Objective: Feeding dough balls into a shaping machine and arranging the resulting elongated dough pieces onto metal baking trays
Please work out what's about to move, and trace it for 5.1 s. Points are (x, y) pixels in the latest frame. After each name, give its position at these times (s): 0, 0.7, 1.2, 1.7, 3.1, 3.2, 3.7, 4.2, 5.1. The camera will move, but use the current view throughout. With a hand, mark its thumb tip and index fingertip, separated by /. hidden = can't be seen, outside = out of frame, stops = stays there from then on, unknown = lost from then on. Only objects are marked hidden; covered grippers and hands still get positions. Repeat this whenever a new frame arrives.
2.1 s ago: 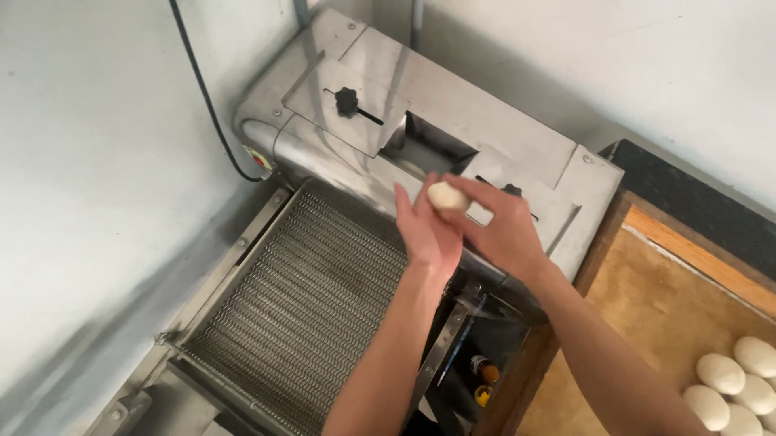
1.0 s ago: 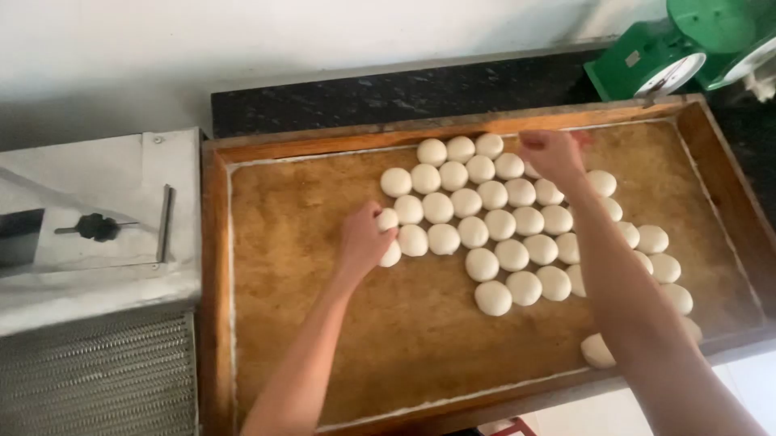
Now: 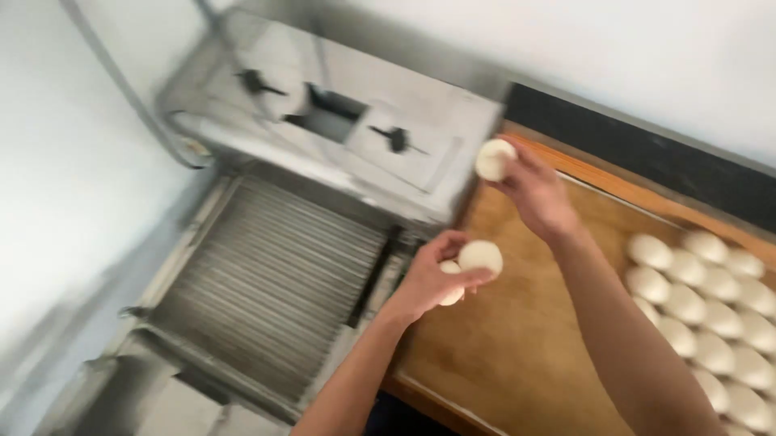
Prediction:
round dough ball: (450, 285) (318, 177) (308, 156) (312, 131) hidden hidden hidden hidden hidden
round dough ball: (480, 258) (321, 142) (288, 119) hidden hidden hidden hidden hidden hidden
left hand: (490, 281)/(474, 245) (295, 144)/(330, 145) (277, 160)/(320, 144) (267, 220)/(311, 195) outside outside outside outside outside
right hand: (504, 167)/(504, 148) (315, 148)/(325, 125) (310, 142)/(311, 125) (354, 112)/(355, 86) outside outside outside outside outside

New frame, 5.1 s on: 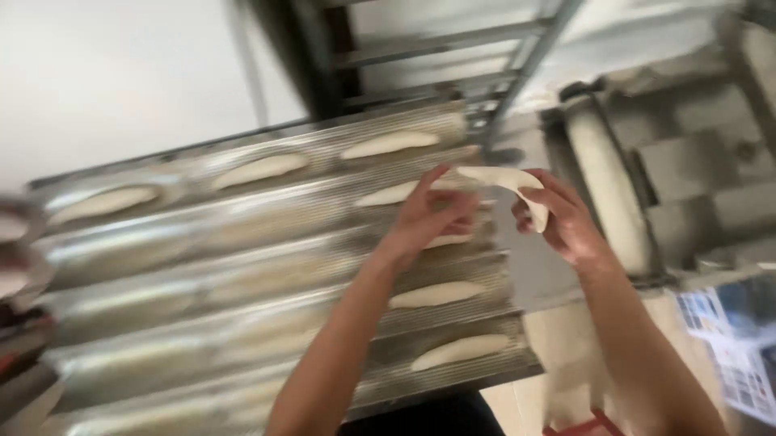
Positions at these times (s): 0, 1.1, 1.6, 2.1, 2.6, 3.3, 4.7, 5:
elongated dough piece: (507, 180) (276, 216) stops
elongated dough piece: hidden (561, 190) (464, 214) (293, 267) (285, 270) stops
elongated dough piece: hidden hidden hidden hidden (556, 193) (517, 204) (304, 319) (304, 319)
elongated dough piece: hidden hidden hidden hidden hidden hidden (562, 189) (530, 218)
left hand: (463, 203)/(445, 168) (255, 209)/(244, 210) (419, 216)/(408, 194) (268, 263)/(260, 258) (347, 241)/(341, 241) (468, 254)/(449, 229) (471, 246)/(464, 241) (490, 256)/(473, 236)
right hand: (521, 193)/(510, 176) (559, 205)/(574, 202) (484, 223)/(467, 203) (304, 274)/(303, 252) (561, 203)/(572, 190) (536, 218)/(529, 200) (566, 188)/(590, 172) (548, 232)/(538, 206)

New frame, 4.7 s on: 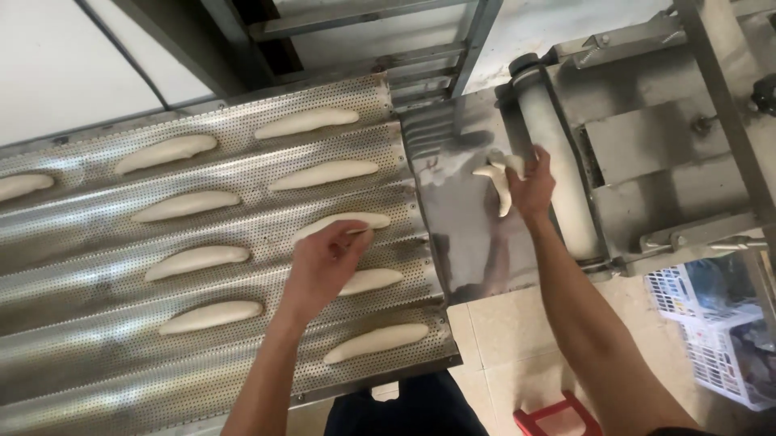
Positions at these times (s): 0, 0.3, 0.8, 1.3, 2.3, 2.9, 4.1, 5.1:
elongated dough piece: (509, 170) (447, 200) (208, 374) (227, 372) (227, 372) (227, 372) hidden hidden
elongated dough piece: hidden hidden (374, 312) (475, 202) (109, 248) outside hidden hidden
left hand: (367, 232)/(367, 227) (378, 242)/(377, 221) (176, 387)/(179, 371) (181, 354)/(166, 347) (150, 214)/(170, 204) outside outside outside
right hand: (510, 168)/(533, 150) (456, 215)/(449, 187) (207, 405)/(198, 380) (485, 179)/(494, 172) (201, 236)/(205, 199) (24, 249)/outside outside outside

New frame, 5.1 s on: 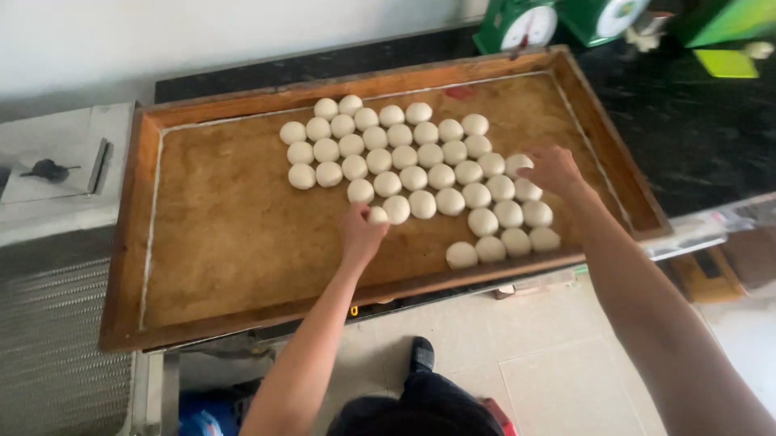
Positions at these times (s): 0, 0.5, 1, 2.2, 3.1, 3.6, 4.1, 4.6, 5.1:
round dough ball: (377, 217) (326, 204) (263, 208) outside outside hidden hidden hidden hidden
round dough ball: (360, 191) (360, 191) (308, 196) outside hidden hidden hidden hidden hidden
round dough ball: (519, 165) (515, 163) (389, 124) hidden hidden hidden hidden hidden hidden
round dough ball: (292, 132) (292, 132) (292, 132) (292, 132) (292, 132) (298, 137) (228, 152) (126, 174) outside
round dough ball: (299, 153) (299, 153) (299, 153) (299, 153) (299, 153) (299, 153) (281, 144) (126, 138) outside
round dough ball: (418, 113) (418, 113) (418, 113) hidden hidden hidden (408, 110) (188, 110) outside
left hand: (390, 227)/(374, 216) (331, 183)/(331, 196) (301, 202)/(295, 197) outside (33, 189)/(70, 173) (310, 142)/(299, 135) (283, 132)/(275, 139) (132, 141)/(128, 136) outside
right hand: (514, 170)/(522, 150) (510, 173)/(517, 154) (384, 109)/(380, 110) outside (44, 126)/(42, 118) (411, 114)/(416, 99) (402, 120)/(409, 101) (194, 108)/(193, 102) outside

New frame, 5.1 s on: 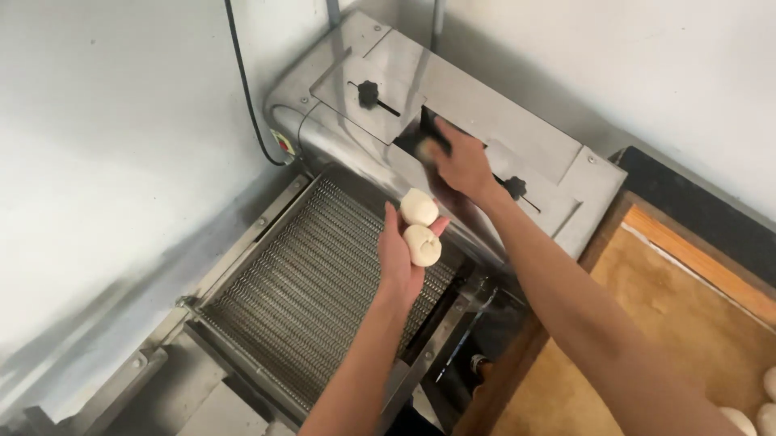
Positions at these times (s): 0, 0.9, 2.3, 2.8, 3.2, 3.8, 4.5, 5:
round dough ball: (422, 245) (448, 175) hidden hidden hidden hidden hidden hidden
left hand: (391, 206)/(422, 202) (400, 173)/(442, 167) outside outside outside outside outside outside
right hand: (436, 150)/(440, 125) (443, 196)/(450, 159) outside outside outside outside outside outside

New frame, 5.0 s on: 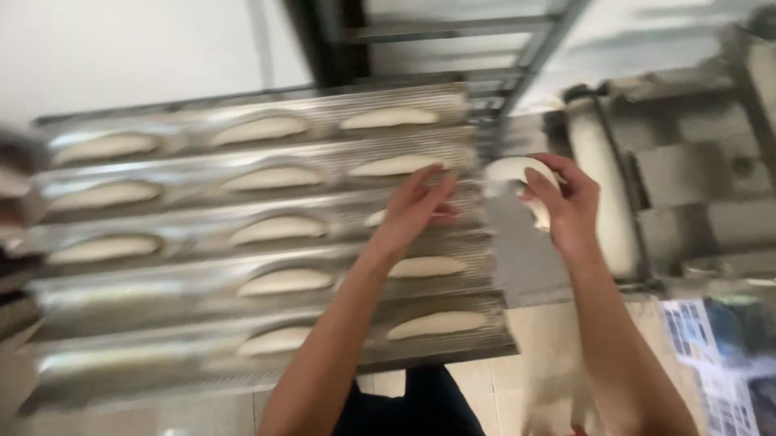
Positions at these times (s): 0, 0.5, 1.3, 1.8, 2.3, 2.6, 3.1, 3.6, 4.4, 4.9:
elongated dough piece: (523, 174) (154, 314) (99, 310) (99, 310) (99, 310) (99, 310) (99, 310) hidden hidden hidden
elongated dough piece: hidden hidden (543, 190) (567, 180) (266, 299) (106, 368) (111, 361) (104, 372) stops
left hand: (448, 181)/(440, 171) (118, 314)/(143, 300) (180, 242)/(177, 242) (452, 210)/(453, 198) (231, 304)/(248, 290) (78, 365)/(86, 360) (29, 385)/(19, 387) outside outside outside
right hand: (528, 174)/(532, 159) (166, 324)/(160, 298) (558, 187)/(565, 183) (565, 183)/(578, 174) (283, 315)/(270, 291) (119, 387)/(102, 378) (161, 370)/(142, 362) outside outside outside

